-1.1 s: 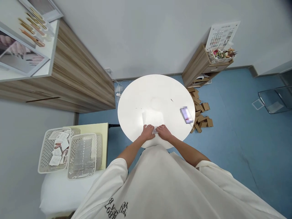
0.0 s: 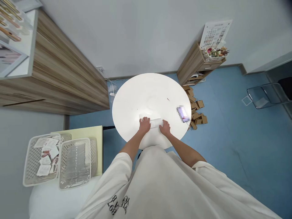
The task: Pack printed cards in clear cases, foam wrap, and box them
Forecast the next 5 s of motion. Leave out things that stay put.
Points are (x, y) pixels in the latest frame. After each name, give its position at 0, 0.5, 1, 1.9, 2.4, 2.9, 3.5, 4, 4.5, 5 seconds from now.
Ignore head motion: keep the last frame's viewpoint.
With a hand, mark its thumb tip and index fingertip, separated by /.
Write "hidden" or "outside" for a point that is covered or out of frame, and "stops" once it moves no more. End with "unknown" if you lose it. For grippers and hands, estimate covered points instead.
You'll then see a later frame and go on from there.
left hand: (149, 124)/(150, 120) (149, 133)/(154, 127) (149, 133)/(154, 127) (143, 128)/(139, 125) (147, 126)/(146, 126) (151, 127)/(153, 125) (149, 129)/(152, 122) (149, 134)/(152, 128) (151, 133)/(151, 128) (148, 128)/(146, 122)
right hand: (161, 125)/(163, 120) (158, 124)/(162, 122) (159, 124)/(160, 121) (154, 129)/(151, 123) (154, 131)/(151, 123) (155, 129)/(153, 122) (156, 131)/(153, 124) (157, 135)/(153, 129) (155, 133)/(153, 129) (152, 122)/(152, 120)

